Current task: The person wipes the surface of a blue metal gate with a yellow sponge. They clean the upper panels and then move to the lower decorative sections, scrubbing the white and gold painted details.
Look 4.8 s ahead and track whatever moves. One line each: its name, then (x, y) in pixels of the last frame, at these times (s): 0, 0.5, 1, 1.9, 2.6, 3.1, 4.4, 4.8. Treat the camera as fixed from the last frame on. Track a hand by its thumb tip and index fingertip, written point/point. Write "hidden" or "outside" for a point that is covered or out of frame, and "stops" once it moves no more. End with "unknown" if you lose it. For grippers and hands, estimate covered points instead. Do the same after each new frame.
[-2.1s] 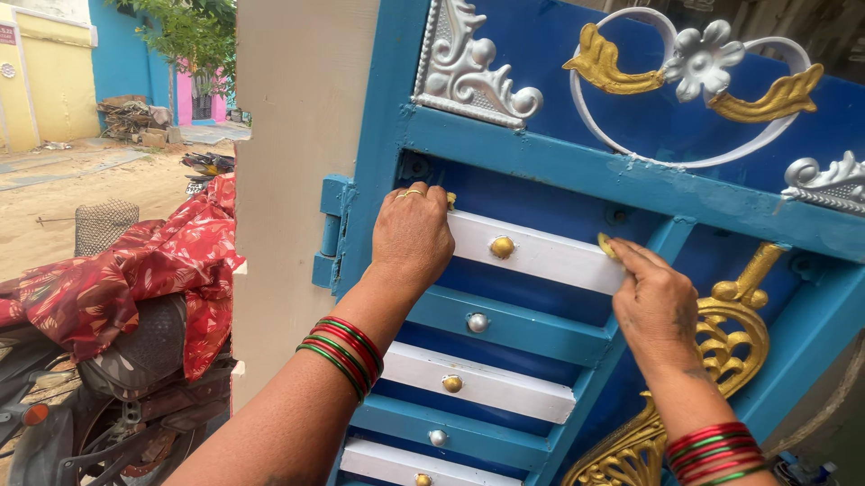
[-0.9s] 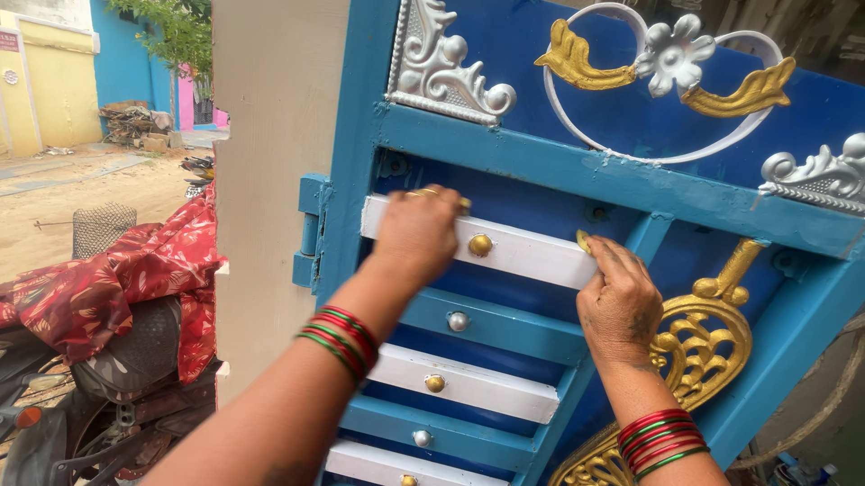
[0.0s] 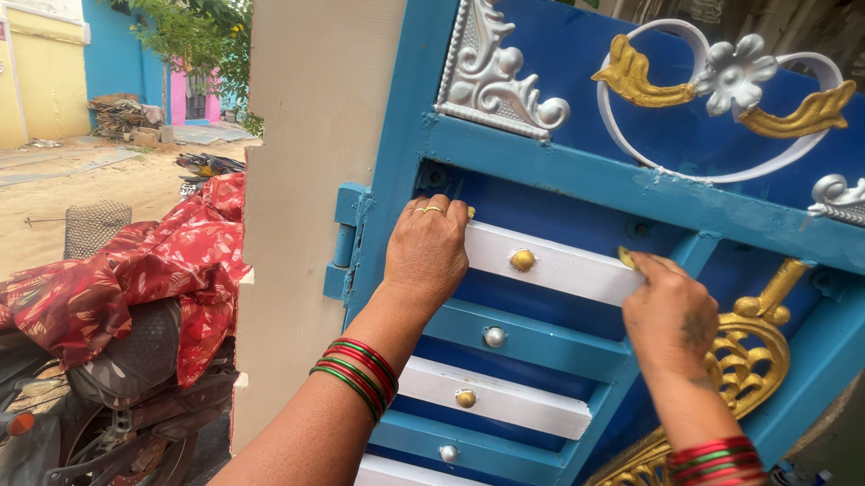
small yellow sponge piece: (470, 213) (467, 213) (463, 210) (456, 226) (482, 211) (559, 238) (459, 209) (494, 254)
small yellow sponge piece: (627, 257) (633, 262) (587, 268) (597, 252) (595, 251) (595, 249) hidden hidden
left hand: (456, 219)/(455, 215) (449, 219)/(453, 208) (449, 219)/(453, 208) (427, 228)/(448, 198) (481, 224)/(479, 221) (536, 243)/(536, 240) (435, 221)/(445, 207) (478, 253)/(493, 228)
right hand: (641, 264)/(619, 241) (641, 282)/(625, 253) (585, 282)/(589, 275) (605, 260)/(597, 248) (593, 260)/(594, 246) (592, 261)/(595, 244) (546, 256)/(531, 228) (623, 279)/(609, 252)

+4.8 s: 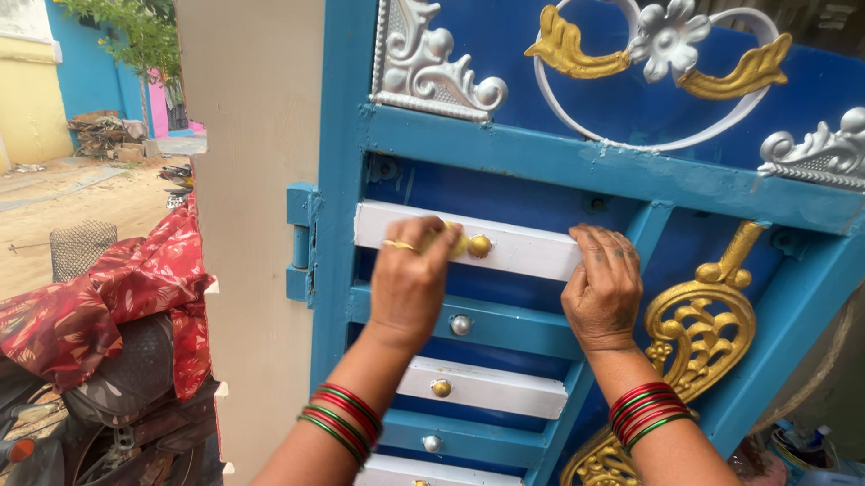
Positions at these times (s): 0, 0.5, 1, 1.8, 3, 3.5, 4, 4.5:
small yellow sponge piece: (457, 244) (402, 253) (427, 270) (461, 293) (406, 283) (405, 287) (540, 315) (498, 301)
left hand: (441, 244)/(453, 219) (395, 258)/(399, 245) (545, 327)/(546, 323) (441, 305)/(450, 296) (392, 295)/(396, 281) (387, 292)/(395, 279) (516, 324)/(519, 315) (541, 328)/(537, 322)
right hand: (591, 258)/(575, 232) (585, 258)/(574, 234) (581, 260)/(573, 233) (585, 260)/(575, 235) (432, 315)/(421, 287) (571, 334)/(557, 311) (565, 331)/(554, 309) (557, 327)/(554, 308)

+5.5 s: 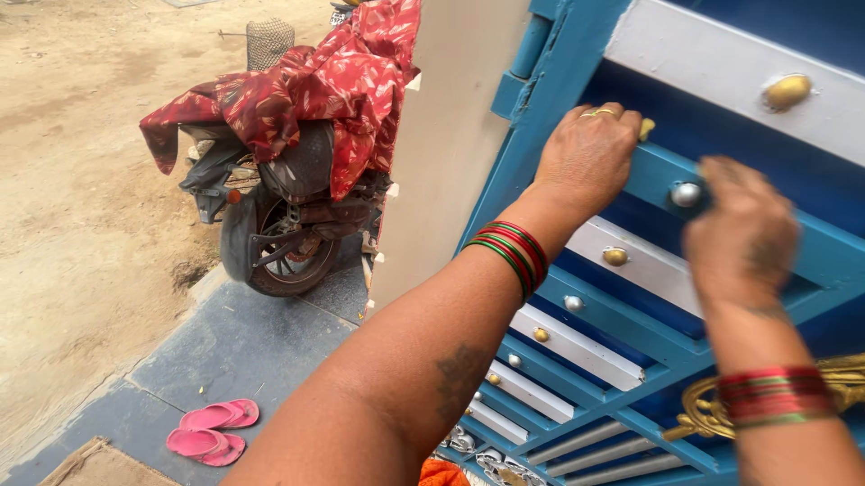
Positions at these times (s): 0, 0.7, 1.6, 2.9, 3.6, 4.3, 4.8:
small yellow sponge piece: (646, 128) (645, 133) (632, 124) (635, 126) (633, 131) (629, 130) (692, 167)
small yellow sponge piece: hidden (812, 223) (803, 219) hidden (642, 153) (804, 224) (799, 226)
left hand: (626, 137)/(629, 133) (617, 139)/(626, 134) (621, 133)/(624, 131) (606, 141)/(620, 131) (600, 141)/(618, 128) (600, 140)/(619, 123) (668, 174)/(674, 171)
right hand: (724, 197)/(702, 168) (813, 239)/(783, 218) (823, 257)/(804, 226) (659, 160)/(641, 140) (683, 177)/(660, 151) (823, 250)/(803, 225) (816, 250)/(801, 225)

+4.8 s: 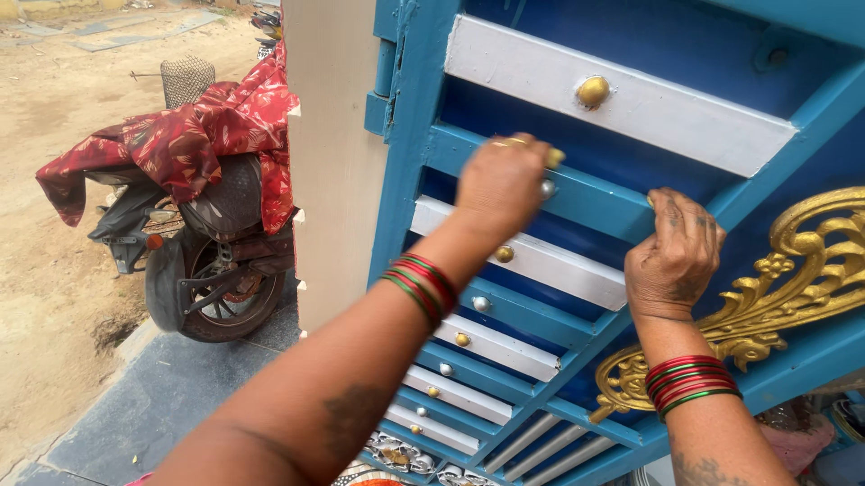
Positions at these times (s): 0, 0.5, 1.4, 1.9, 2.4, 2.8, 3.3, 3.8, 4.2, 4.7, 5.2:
small yellow sponge piece: (554, 158) (642, 189) (498, 143) (467, 209) (471, 207) (470, 207) (468, 207) (505, 221) (476, 217) (553, 248) (449, 205)
small yellow sponge piece: (650, 201) (656, 197) (619, 247) (579, 253) (604, 264) (496, 215) (610, 265) (603, 265) stops
left hand: (536, 167)/(541, 163) (618, 193)/(614, 189) (474, 142)/(493, 125) (445, 216)/(455, 203) (449, 215)/(461, 201) (452, 217)/(459, 205) (449, 216)/(459, 199) (500, 232)/(503, 224) (463, 230)/(480, 213) (524, 252)/(539, 233) (436, 210)/(441, 204)
right hand: (666, 221)/(651, 200) (668, 223)/(655, 203) (633, 264)/(619, 236) (583, 276)/(572, 242) (610, 288)/(595, 250) (519, 257)/(503, 218) (621, 300)/(615, 264) (605, 287)/(610, 258) stops

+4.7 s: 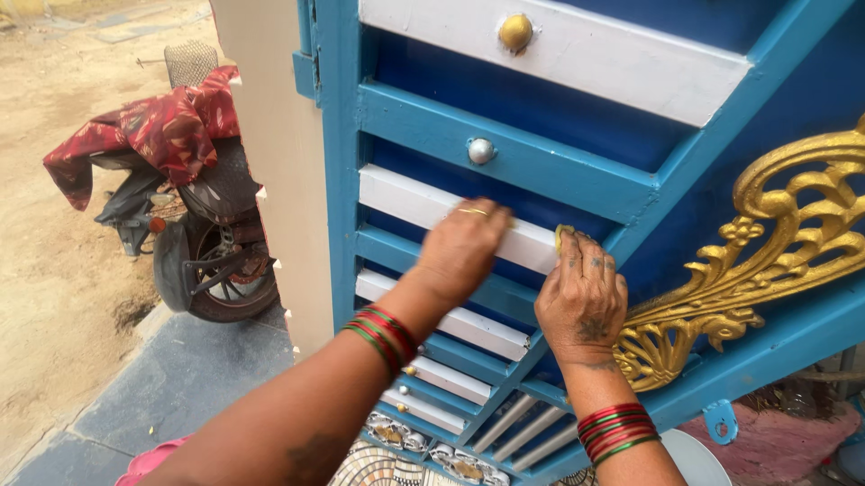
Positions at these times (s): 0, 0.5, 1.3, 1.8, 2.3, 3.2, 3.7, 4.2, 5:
small yellow sponge piece: (511, 223) (401, 180) (407, 182) (409, 183) (406, 181) (430, 182) (503, 227) (408, 183) (412, 184)
small yellow sponge piece: (562, 236) (561, 239) (511, 216) (434, 192) (574, 244) (575, 246) (572, 245) (574, 245) (518, 218)
left hand: (480, 228)/(496, 207) (388, 185)/(393, 179) (391, 192)/(394, 185) (389, 196)/(395, 185) (387, 191)/(394, 177) (426, 195)/(434, 188) (476, 234)/(496, 210) (388, 193)/(400, 174) (395, 195)/(401, 178)
right hand: (561, 265)/(567, 229) (563, 264)/(567, 233) (517, 250)/(505, 213) (459, 222)/(440, 190) (589, 264)/(580, 240) (588, 265)/(580, 240) (590, 267)/(579, 240) (589, 268)/(581, 241) (527, 242)/(511, 212)

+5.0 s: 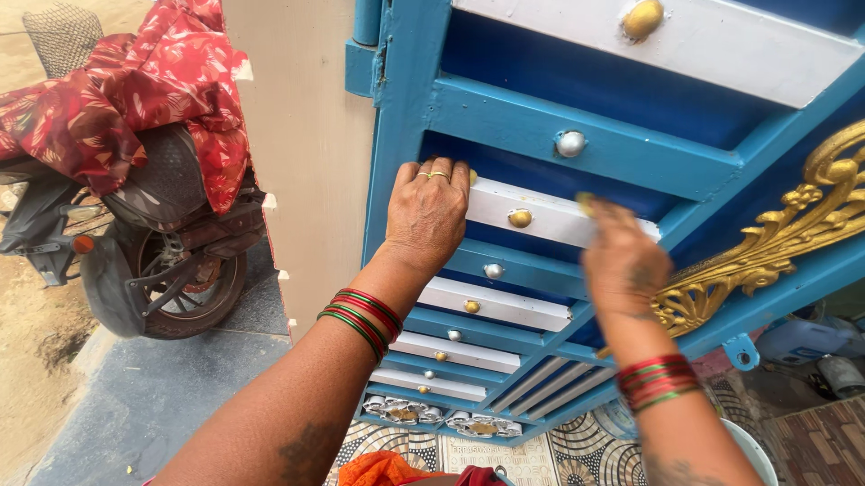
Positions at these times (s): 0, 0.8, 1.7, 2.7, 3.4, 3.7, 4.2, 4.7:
small yellow sponge piece: (472, 177) (474, 178) hidden (473, 170) (478, 171) (480, 174) (528, 257) (453, 242)
small yellow sponge piece: (587, 203) (638, 219) (634, 221) (633, 221) (636, 220) (473, 240) (532, 257) (583, 272)
left hand: (453, 190)/(458, 171) (452, 191)/(459, 171) (591, 231)/(596, 210) (460, 179)/(464, 169) (460, 186)/(468, 165) (464, 191)/(470, 167) (495, 248)/(514, 222) (435, 248)/(449, 227)
right hand: (599, 226)/(579, 197) (658, 235)/(644, 219) (646, 236)/(639, 217) (652, 239)/(641, 219) (644, 237)/(635, 216) (497, 257)/(485, 237) (535, 285)/(529, 264) (583, 287)/(576, 268)

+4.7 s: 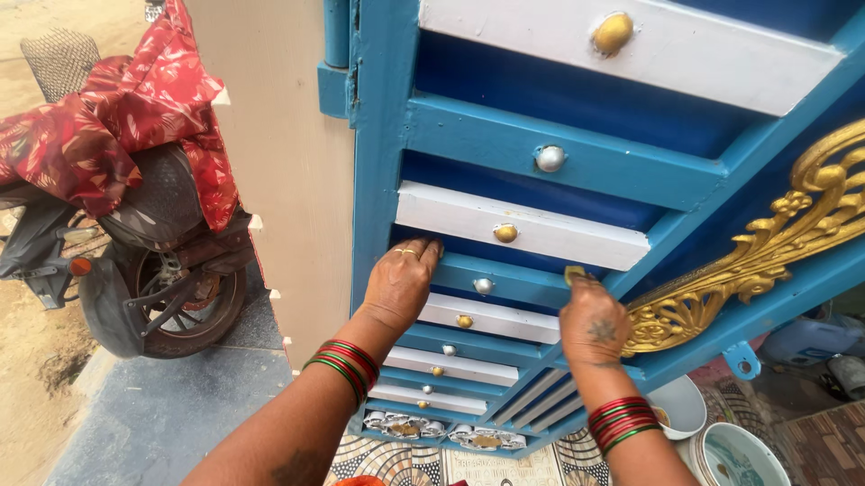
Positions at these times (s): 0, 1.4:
right hand: (575, 290)/(567, 271) (590, 281)/(582, 269)

